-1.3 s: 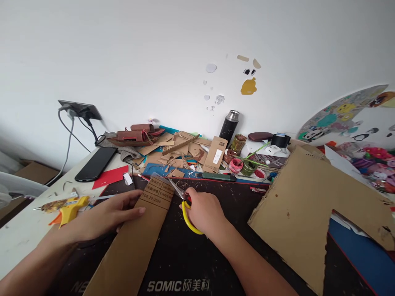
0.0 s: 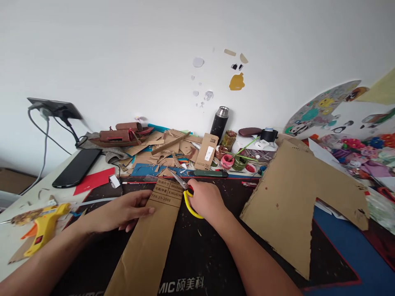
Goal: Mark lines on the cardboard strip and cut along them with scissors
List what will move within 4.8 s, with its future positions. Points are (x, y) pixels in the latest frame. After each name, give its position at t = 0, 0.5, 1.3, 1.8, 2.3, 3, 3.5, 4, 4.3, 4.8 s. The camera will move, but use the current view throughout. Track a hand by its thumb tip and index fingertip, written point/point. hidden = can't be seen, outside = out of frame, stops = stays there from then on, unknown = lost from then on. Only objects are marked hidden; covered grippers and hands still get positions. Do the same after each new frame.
red and yellow scissors: (186, 190) (194, 180) (192, 181) (190, 185) (200, 176) (205, 173) (215, 169) stops
wide printed cardboard strip: (151, 233) (169, 233) (171, 229) (175, 230) stops
clear plastic ruler: (182, 198) (182, 198) (182, 198) (161, 180) (165, 179) (165, 175) (179, 198) (179, 201) (181, 199) (166, 218)
left hand: (147, 208)/(149, 202) (157, 209)/(153, 204) (167, 262)/(184, 240) (142, 190)/(150, 182) (138, 182)/(140, 181) (139, 179)/(131, 181) (153, 207)/(155, 208) (154, 208)/(154, 207) (155, 210)/(154, 214) (168, 224)/(161, 230)
right hand: (176, 192)/(176, 187) (179, 182)/(181, 179) (177, 183)/(179, 179) (177, 187)/(179, 182) (175, 174)/(178, 179) (180, 169)/(184, 173) (193, 161)/(194, 167) (189, 162)/(191, 168) (192, 161)/(194, 167) (187, 163)/(192, 169)

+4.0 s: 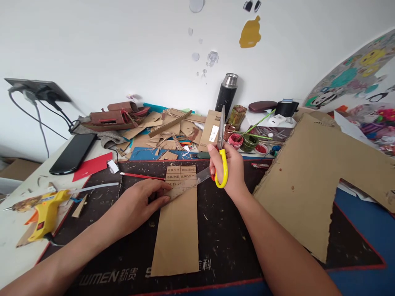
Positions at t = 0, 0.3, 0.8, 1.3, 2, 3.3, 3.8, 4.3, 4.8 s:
red and yellow scissors: (221, 151) (224, 150) (222, 150) (216, 153) (205, 160) (206, 160) (203, 163) (198, 166) (197, 168)
clear plastic ruler: (184, 185) (186, 183) (170, 203) (183, 198) (188, 191) (189, 189) (185, 185) (184, 184) (183, 183)
left hand: (157, 193)/(158, 191) (158, 196)/(158, 199) (172, 211)/(165, 215) (175, 241)/(187, 235) (195, 238)/(191, 202) (187, 226)/(184, 195) (184, 224)/(183, 194) (184, 225)/(183, 193) (186, 227)/(183, 194)
right hand: (193, 143)/(196, 150) (196, 141)/(199, 149) (191, 144)/(197, 151) (188, 148)/(191, 154) (180, 157)/(183, 162) (181, 156)/(184, 162) (178, 159)/(181, 164) (176, 163)/(178, 167) (177, 166)/(177, 168)

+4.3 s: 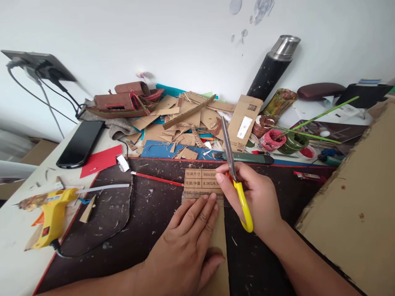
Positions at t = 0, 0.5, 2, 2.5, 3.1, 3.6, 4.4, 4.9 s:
red and yellow scissors: (236, 179) (233, 181) (252, 171) (249, 174) (243, 177) (241, 173) (236, 174) (243, 172)
left hand: (208, 246)/(207, 206) (211, 250)/(206, 207) (206, 244)/(205, 207) (202, 243)/(205, 207) (201, 242)/(205, 207) (201, 240)/(205, 206) stops
right hand: (204, 172)/(205, 176) (204, 175)/(203, 176) (217, 161)/(215, 166) (213, 163)/(213, 167) (205, 166)/(208, 172) (205, 165)/(208, 170) (201, 169)/(203, 171) (206, 166)/(207, 169)

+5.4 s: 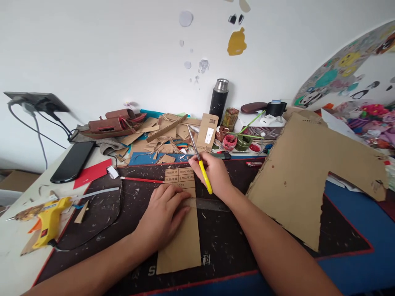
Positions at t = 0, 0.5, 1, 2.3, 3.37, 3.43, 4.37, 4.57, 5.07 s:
red and yellow scissors: (200, 160) (198, 163) (195, 165) (197, 163) (202, 159) (201, 160) (212, 154) (215, 153) (203, 158)
wide printed cardboard strip: (181, 217) (181, 217) (181, 210) (183, 199) (183, 206) (182, 206) (198, 152) (169, 158) (178, 177)
clear plastic ruler: (201, 204) (200, 204) (203, 228) (199, 222) (135, 218) stops
left hand: (173, 202)/(178, 196) (174, 200)/(176, 199) (171, 223)/(174, 225) (154, 237)/(178, 223) (166, 185)/(189, 182) (167, 184)/(189, 184) (158, 153)/(154, 155) (147, 157)/(140, 163) (160, 181)/(154, 186)

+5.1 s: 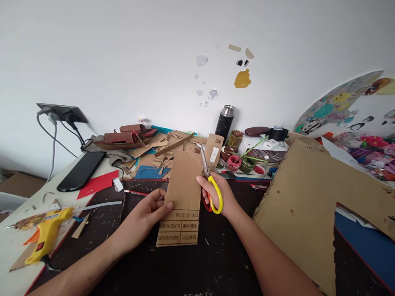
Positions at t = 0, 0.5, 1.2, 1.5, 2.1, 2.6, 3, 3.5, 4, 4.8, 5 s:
red and yellow scissors: (209, 179) (208, 180) (207, 181) (208, 188) (216, 201) (222, 210) (212, 218) (214, 203) stops
wide printed cardboard strip: (183, 197) (186, 205) (191, 209) (193, 217) (185, 235) stops
clear plastic ruler: (146, 218) (142, 220) (151, 201) (151, 202) (149, 208) (148, 206) (150, 204) (144, 194) (130, 180) (136, 202) (159, 232)
red pencil: (142, 194) (142, 194) (142, 194) (142, 194) (142, 194) (142, 194) (142, 197) (142, 201) (158, 207) (202, 221) (219, 206)
left hand: (166, 199)/(158, 204) (148, 203)/(145, 201) (141, 198)/(142, 195) (141, 197)/(142, 196) (143, 193)/(144, 190) (140, 193)/(142, 189) (141, 192)/(140, 191) (132, 179)/(133, 182) (117, 167)/(122, 170) (130, 181)/(134, 197) (160, 215)/(154, 228)
right hand: (182, 176)/(189, 183) (183, 178)/(192, 187) (183, 181)/(192, 189) (183, 185)/(192, 194) (186, 195)/(195, 202) (200, 210)/(208, 200) (186, 206)/(190, 202) (149, 193)/(151, 190) (145, 194)/(144, 193) (181, 204)/(187, 209) (192, 194)/(198, 199)

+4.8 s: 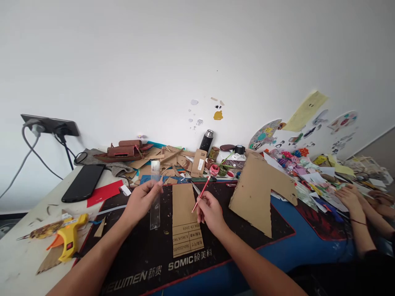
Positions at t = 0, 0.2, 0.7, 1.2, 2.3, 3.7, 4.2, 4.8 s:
clear plastic ruler: (155, 195) (172, 213) (178, 225) (187, 224) (190, 219) (187, 223) (188, 224) (193, 207)
red pencil: (201, 194) (207, 188) (203, 183) (197, 169) (193, 172) (192, 173) stops
left hand: (151, 180)/(148, 194) (173, 200)/(166, 214) (174, 223)/(177, 228) (176, 220)/(170, 227) (179, 232)/(186, 217) (171, 230)/(182, 218) (169, 232)/(179, 221) (175, 206)/(176, 212)
right hand: (183, 195)/(185, 200) (188, 188)/(191, 194) (188, 184)/(190, 189) (185, 169)/(186, 174) (182, 173)/(182, 178) (180, 175)/(181, 179) (179, 177)/(180, 180) (177, 177)/(179, 181)

